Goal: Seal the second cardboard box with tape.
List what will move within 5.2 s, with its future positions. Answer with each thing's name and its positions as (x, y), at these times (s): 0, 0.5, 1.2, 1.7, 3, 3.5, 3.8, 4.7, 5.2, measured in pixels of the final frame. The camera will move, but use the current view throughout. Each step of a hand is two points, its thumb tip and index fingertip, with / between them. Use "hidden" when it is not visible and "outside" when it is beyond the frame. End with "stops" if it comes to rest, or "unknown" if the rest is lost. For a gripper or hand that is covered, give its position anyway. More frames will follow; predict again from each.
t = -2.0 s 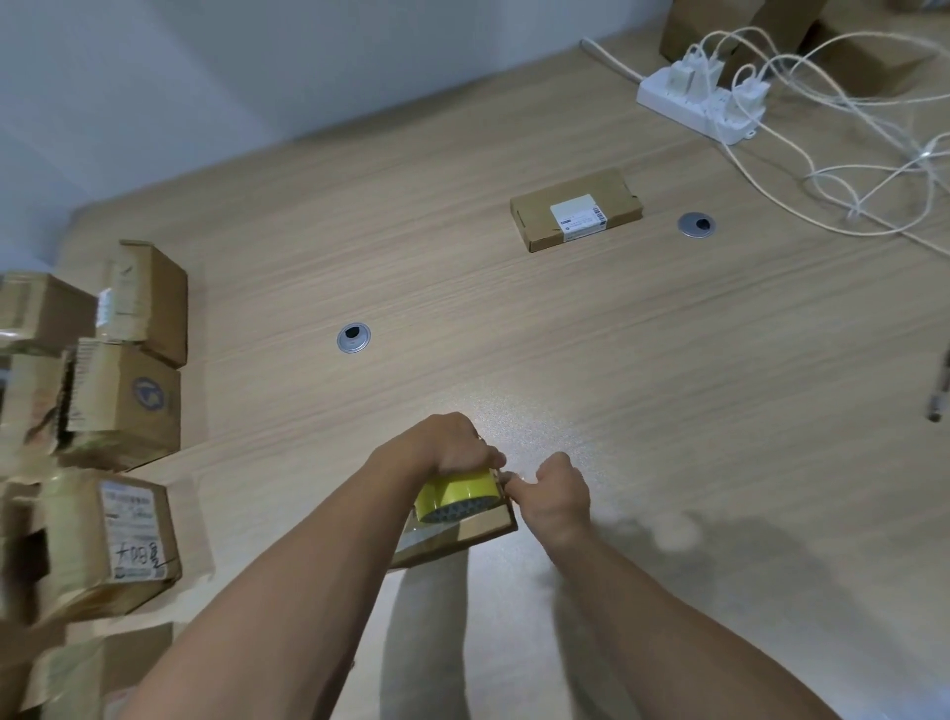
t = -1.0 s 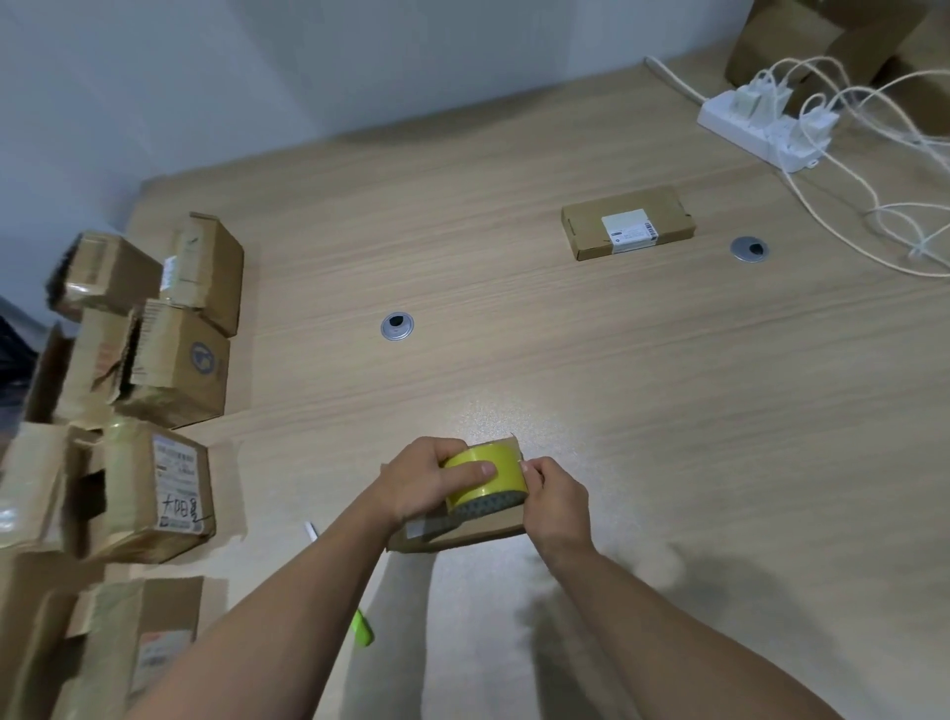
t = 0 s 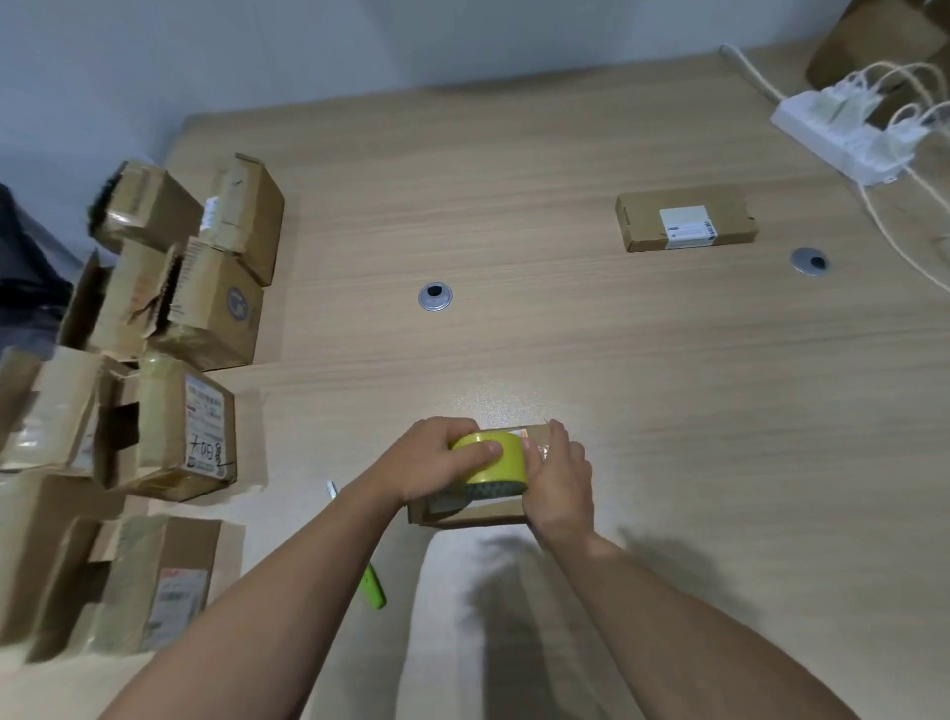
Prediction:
small taped cardboard box: (481, 502) (481, 479) (472, 478) (470, 479) (490, 461) (524, 503) (524, 506) (545, 490) (546, 485)
yellow tape roll: (490, 465) (433, 468) (382, 473) (384, 487) (410, 439) (501, 450) (528, 456) (504, 442) (452, 448)
left hand: (497, 444)/(476, 466) (446, 450)/(406, 468) (404, 453)/(360, 470) (409, 463)/(368, 486) (407, 427)/(423, 415) (520, 419)/(502, 441) (547, 418)/(516, 448) (549, 428)/(483, 432) (497, 433)/(444, 440)
right hand: (530, 436)/(552, 418) (532, 434)/(549, 416) (536, 438)/(528, 413) (537, 436)/(519, 438) (562, 444)/(552, 427) (550, 409)/(523, 381) (575, 410)/(541, 404) (575, 419)/(557, 417) (578, 419)/(564, 419)

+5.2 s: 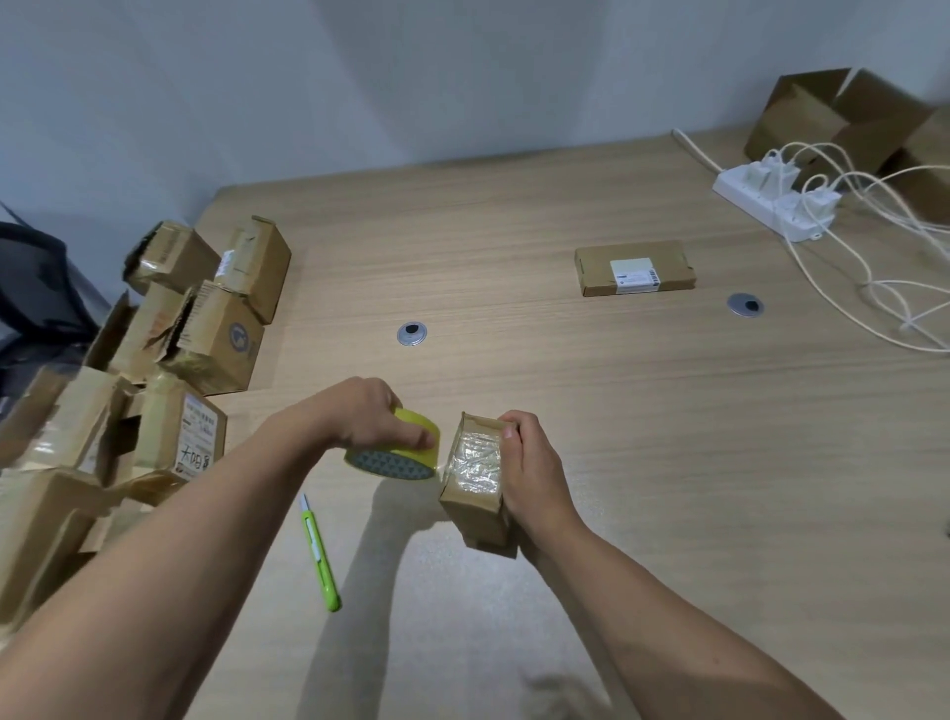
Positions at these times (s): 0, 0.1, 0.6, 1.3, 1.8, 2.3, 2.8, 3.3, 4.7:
small taped cardboard box: (478, 482) (480, 482) (484, 480) (485, 477) (499, 476) (493, 492) (482, 477) (492, 478) (484, 485)
yellow tape roll: (396, 447) (400, 452) (415, 459) (427, 456) (434, 460) (465, 452) (422, 483) (438, 476) (395, 498)
left hand: (435, 434)/(391, 441) (437, 439)/(393, 449) (450, 447)/(419, 461) (468, 446)/(436, 439) (451, 442)/(439, 440) (470, 433)/(467, 445) (451, 458)/(423, 476) (439, 458)/(431, 478) (432, 472)/(387, 490)
right hand: (507, 425)/(495, 425) (509, 427)/(497, 425) (515, 427)/(503, 426) (518, 424)/(497, 420) (525, 411)/(518, 390) (507, 414)/(535, 392) (502, 415)/(523, 392) (533, 415)/(532, 407) (547, 434)/(533, 447)

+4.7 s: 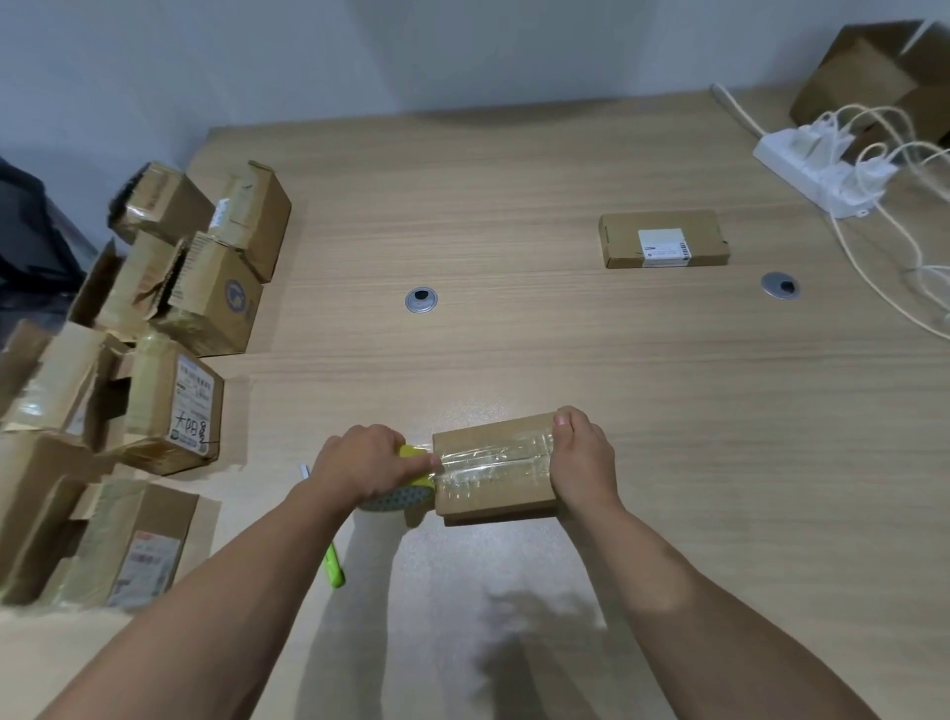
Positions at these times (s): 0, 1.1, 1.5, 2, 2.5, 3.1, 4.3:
small taped cardboard box: (497, 468) (508, 474) (510, 479) (510, 481) (504, 490) (500, 518) (510, 520)
yellow tape roll: (404, 478) (421, 485) (420, 486) (414, 493) (419, 481) (418, 465) (421, 467)
left hand: (443, 452)/(395, 468) (436, 446)/(417, 475) (442, 468)/(405, 476) (401, 457)/(397, 456) (421, 439)/(402, 466) (411, 444)/(396, 445) (435, 453)/(422, 449)
right hand: (567, 417)/(551, 430) (577, 428)/(562, 439) (580, 436)/(565, 453) (583, 436)/(568, 450) (547, 452)/(550, 404) (439, 495)/(437, 460) (453, 489)/(443, 467)

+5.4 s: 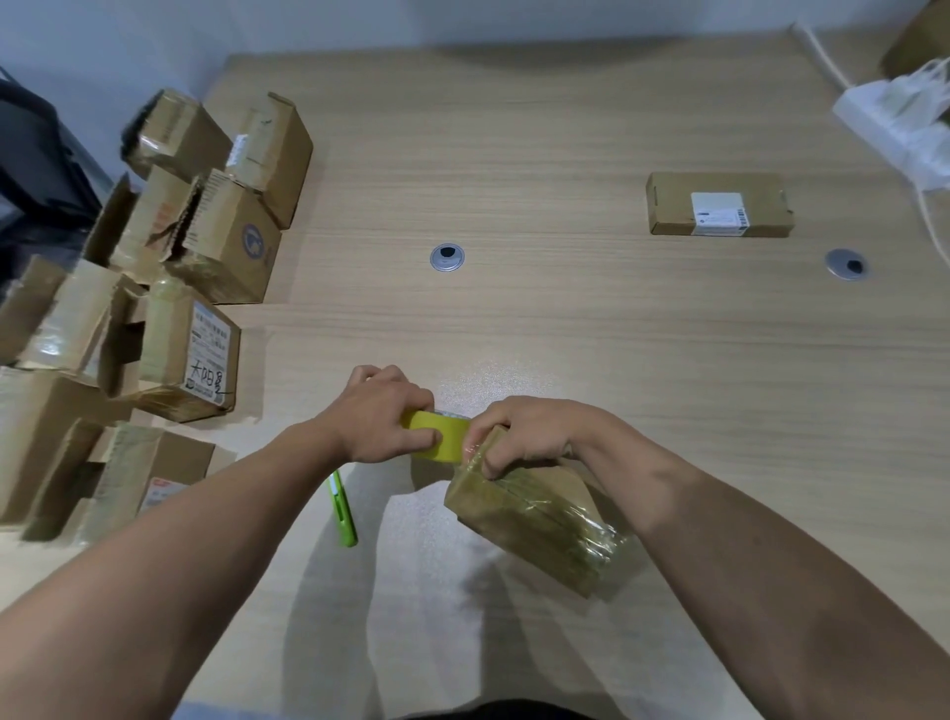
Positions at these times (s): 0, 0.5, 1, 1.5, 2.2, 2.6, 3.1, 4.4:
small taped cardboard box: (534, 515) (514, 510) (525, 519) (535, 496) (488, 486) (485, 481) (477, 466) (461, 453)
yellow tape roll: (436, 436) (430, 441) (438, 456) (429, 462) (412, 450) (410, 450) (391, 443) (391, 443)
green utility knife: (341, 505) (341, 505) (341, 505) (341, 505) (341, 505) (341, 505) (341, 505) (153, 557)
left hand: (435, 433)/(423, 426) (442, 431)/(420, 424) (449, 450)/(429, 449) (438, 447)/(415, 449) (447, 447)/(440, 428) (439, 443)/(436, 415) (412, 427)/(412, 417) (350, 431)/(339, 434)
right hand: (484, 471)/(463, 461) (474, 475)/(459, 419) (461, 488)/(454, 423) (457, 536)/(472, 417) (449, 521)/(451, 420) (448, 514)/(454, 405) (441, 504)/(438, 403) (434, 483)/(428, 379)

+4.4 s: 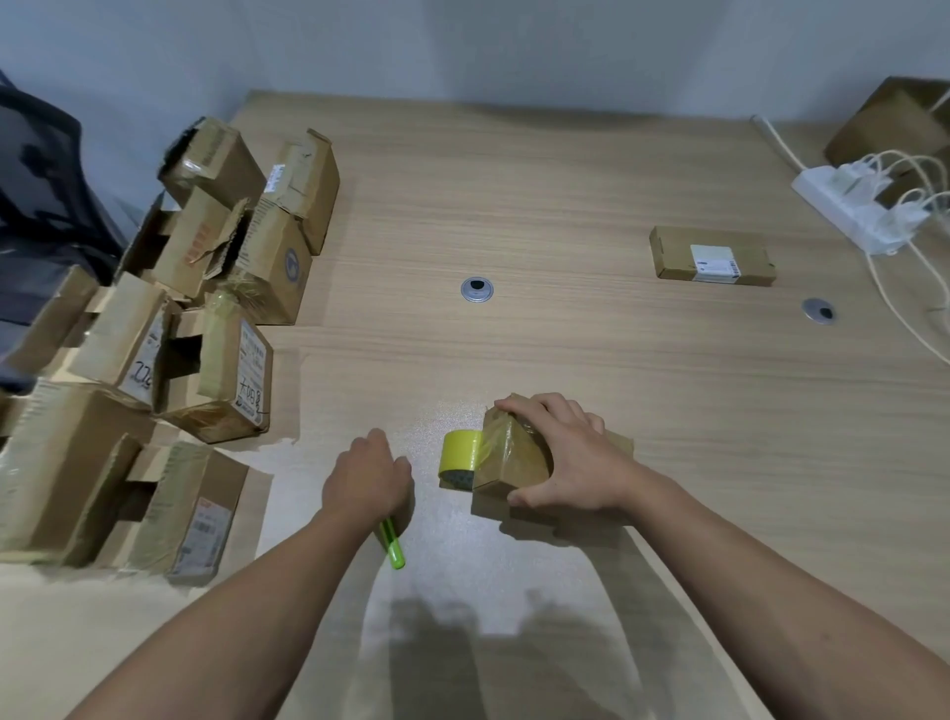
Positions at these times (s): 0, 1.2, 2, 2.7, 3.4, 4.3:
small taped cardboard box: (531, 468) (551, 462) (549, 454) (570, 443) stops
yellow tape roll: (462, 459) (468, 454) (494, 459) (494, 459) (494, 459) (499, 447)
green utility knife: (389, 534) (456, 410) (460, 409) (471, 436) (480, 414) (416, 501)
left hand: (400, 451)/(386, 454) (469, 426)/(452, 440) (480, 428)/(471, 437) (460, 428)/(442, 442) (471, 406)/(459, 420) (502, 432)/(531, 414)
right hand: (505, 497)/(496, 397) (533, 498)/(515, 411) (538, 502)/(520, 410) (560, 482)/(535, 394) (567, 491)/(533, 402) (561, 489)/(525, 399)

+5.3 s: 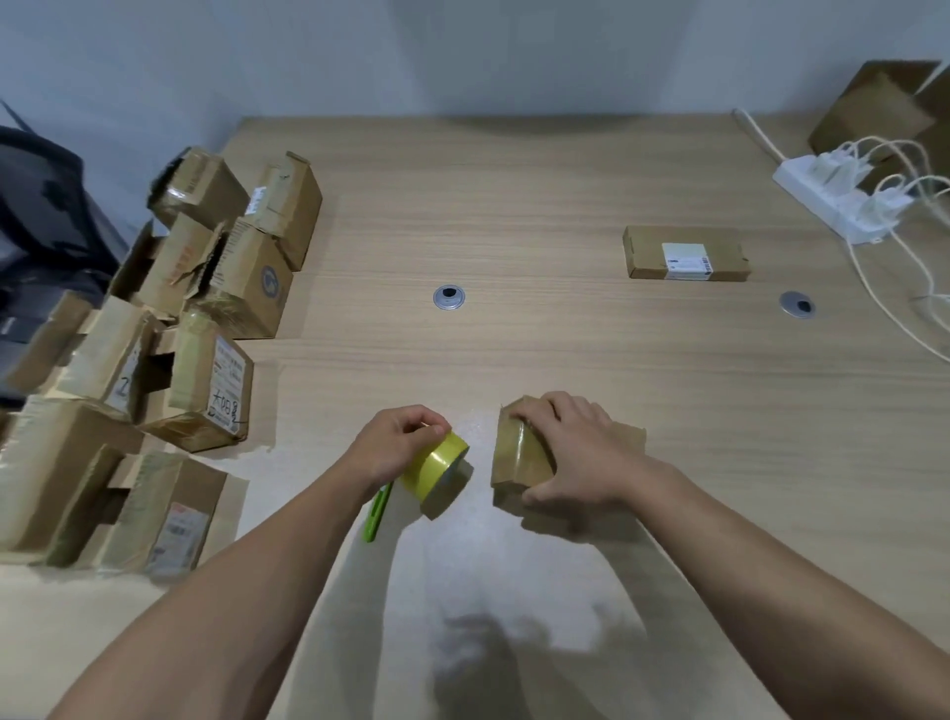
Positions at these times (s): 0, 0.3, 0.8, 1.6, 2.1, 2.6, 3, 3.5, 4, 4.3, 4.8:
small taped cardboard box: (549, 462) (581, 483) (585, 473) (585, 473) (585, 473) (585, 473) (585, 473) (585, 473) (582, 484) stops
yellow tape roll: (436, 468) (452, 493) (466, 499) (367, 467) (322, 466) (328, 470) (334, 469) (338, 454) stops
left hand: (441, 428)/(449, 434) (445, 443)/(456, 448) (454, 445)/(467, 442) (372, 465)/(385, 447) (308, 500)/(310, 505) (321, 504)/(316, 513) (317, 505)/(313, 510) (303, 405)/(306, 426) (535, 456)/(537, 459) (564, 454)/(537, 447) (530, 455)/(520, 438)
right hand: (522, 499)/(511, 411) (505, 511)/(498, 436) (458, 454)/(464, 457) (383, 412)/(381, 420) (352, 407)/(363, 411) (355, 417)/(385, 403) (369, 410)/(376, 413) (458, 389)/(450, 396) (610, 448)/(642, 427) (583, 451)/(641, 422) (600, 453)/(628, 419)

